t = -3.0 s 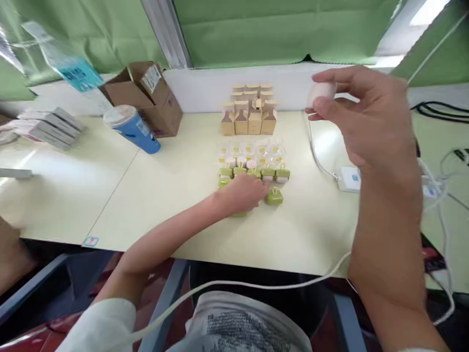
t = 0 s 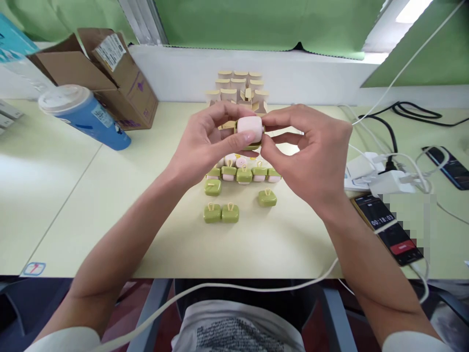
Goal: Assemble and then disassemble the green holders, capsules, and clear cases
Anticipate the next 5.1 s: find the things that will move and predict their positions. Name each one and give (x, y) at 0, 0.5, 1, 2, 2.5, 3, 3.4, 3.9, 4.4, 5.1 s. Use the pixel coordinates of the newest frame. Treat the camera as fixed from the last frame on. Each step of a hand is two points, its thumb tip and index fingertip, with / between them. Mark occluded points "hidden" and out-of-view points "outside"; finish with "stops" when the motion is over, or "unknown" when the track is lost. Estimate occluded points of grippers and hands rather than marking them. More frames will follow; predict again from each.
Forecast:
pale pink capsule: (249, 129) (250, 131) (248, 128) (261, 118) (265, 113) hidden hidden hidden hidden hidden
green holder with loop: (253, 145) (250, 140) (250, 141) (273, 119) (278, 109) (229, 178) (226, 186) stops
left hand: (263, 135)/(253, 121) (269, 138)/(258, 124) (267, 135)/(255, 119) (245, 128)/(268, 81) (185, 73)/(216, 108) (173, 78)/(209, 105) (195, 87)/(219, 115) (212, 90)/(230, 124) (222, 92)/(234, 127) (221, 85)/(229, 132)
right hand: (261, 134)/(251, 128) (265, 130)/(256, 130) (263, 132)/(257, 125) (258, 130)/(278, 89) (267, 128)/(285, 103) (236, 186)/(227, 179) (234, 188)/(232, 190) (242, 160)/(236, 161) (250, 158)/(240, 161) (251, 161)/(238, 158)

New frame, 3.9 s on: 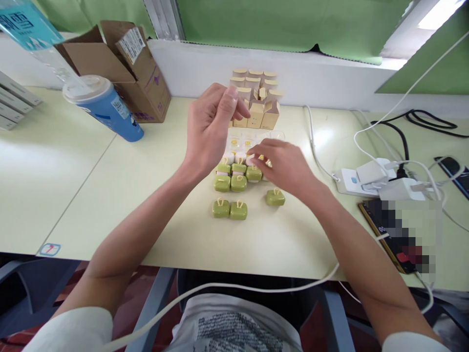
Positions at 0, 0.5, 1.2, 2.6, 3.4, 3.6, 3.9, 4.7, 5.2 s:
pale pink capsule: (251, 159) (251, 159) (252, 159) (371, 84) (275, 118) (275, 124) (277, 127) (271, 137) (262, 122)
green holder with loop: (275, 198) (275, 198) (275, 198) (282, 162) (257, 126) (258, 129) (259, 128) (259, 137) (251, 129)
left hand: (240, 87)/(250, 121) (248, 89)/(252, 125) (247, 83)/(247, 129) (281, 176)/(280, 154) (271, 145)/(274, 116) (275, 149)/(274, 117) (280, 151)/(275, 117) (284, 162)/(273, 127) (288, 137)/(270, 116)
right hand: (253, 158)/(246, 159) (259, 157)/(249, 160) (260, 160)/(247, 156) (337, 103)/(337, 79) (284, 133)/(271, 116) (283, 132)/(266, 114) (282, 138)/(279, 118) (279, 143)/(280, 125) (270, 138)/(276, 109)

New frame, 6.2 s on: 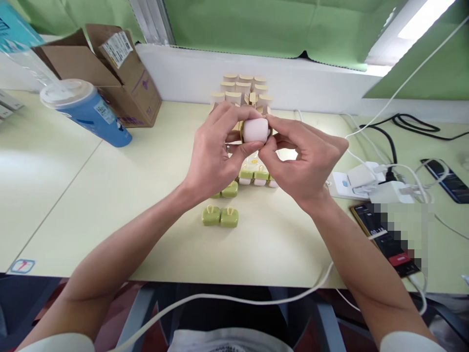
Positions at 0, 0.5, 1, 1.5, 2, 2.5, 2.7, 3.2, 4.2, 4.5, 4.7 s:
pale pink capsule: (255, 130) (253, 132) (249, 114) (268, 107) hidden hidden hidden hidden hidden hidden hidden
green holder with loop: (245, 135) (244, 136) (263, 118) (280, 111) (259, 136) (248, 188) stops
left hand: (272, 143)/(266, 127) (273, 146)/(263, 129) (267, 133)/(259, 108) (262, 149)/(263, 128) (256, 127)/(249, 122) (252, 127)/(242, 128) (251, 129)/(244, 133) (211, 156)/(216, 159) (209, 153)/(213, 161) stops
right hand: (275, 136)/(257, 125) (262, 138)/(251, 126) (250, 134)/(252, 104) (270, 123)/(277, 95) (257, 150)/(257, 129) (253, 192)/(249, 191) (249, 193)/(248, 193) (249, 155)/(240, 160) (249, 155)/(235, 160) (245, 155)/(235, 159) (244, 155)/(236, 160)

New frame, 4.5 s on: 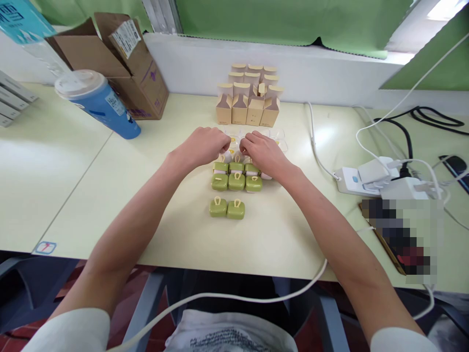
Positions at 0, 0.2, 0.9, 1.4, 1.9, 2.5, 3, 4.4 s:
pale pink capsule: (238, 155) (238, 155) (240, 156) (242, 148) (322, 122) (300, 167) hidden (261, 189)
pale pink capsule: (227, 156) (227, 156) (226, 157) (221, 153) (194, 166) (194, 173) stops
green holder with loop: (235, 209) (235, 209) (235, 209) (235, 209) (235, 209) (235, 209) (235, 209) (248, 185)
left hand: (214, 147)/(219, 154) (212, 147)/(219, 154) (213, 153)/(226, 154) (213, 151)/(217, 153) (195, 169)/(191, 165) (214, 149)/(212, 149) (235, 195)/(242, 180) (262, 205)/(258, 175)
right hand: (252, 149)/(242, 153) (251, 149)/(242, 153) (251, 155)/(235, 154) (249, 144)/(238, 145) (329, 114)/(317, 114) (301, 158)/(296, 160) unknown

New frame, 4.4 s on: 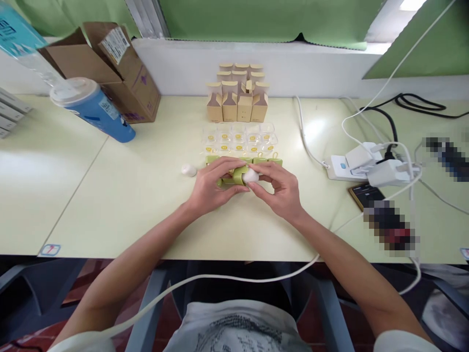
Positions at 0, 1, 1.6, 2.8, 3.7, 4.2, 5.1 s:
pale pink capsule: (251, 177) (244, 175) (248, 179) (248, 177) (245, 178) (248, 175) (260, 154)
green holder with loop: (239, 175) (242, 182) (247, 184) (247, 184) (238, 182) (242, 179) (269, 156)
left hand: (253, 193)/(248, 165) (248, 184)/(245, 171) (256, 188)/(250, 174) (253, 188)/(249, 174) (250, 184)/(253, 173) (255, 183)/(254, 172) (253, 184)/(253, 177)
right hand: (248, 183)/(248, 167) (251, 186)/(247, 170) (257, 184)/(249, 174) (258, 184)/(257, 183) (255, 181)/(248, 182) (258, 178)/(252, 174) (262, 168)/(267, 143)

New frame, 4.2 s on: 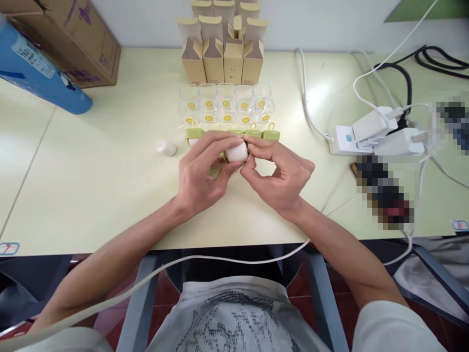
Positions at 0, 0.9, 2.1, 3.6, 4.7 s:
pale pink capsule: (236, 152) (251, 124) hidden hidden hidden
pale pink capsule: (166, 148) (166, 148) (166, 148) hidden (159, 130)
green holder with loop: (229, 157) (263, 126) (255, 151) (256, 152) hidden
green holder with loop: hidden hidden (193, 192) (214, 197) (246, 143)
green holder with capsule inside: hidden hidden (198, 170) (192, 159) (196, 156)
left hand: (245, 162)/(244, 147) (242, 162)/(242, 154) (154, 129)/(160, 129) (191, 168)/(193, 160) (170, 137)/(168, 128)
right hand: (249, 155)/(242, 150) (254, 142)/(260, 106) (254, 155)/(249, 140) (215, 199)/(205, 197) (256, 146)/(244, 128)

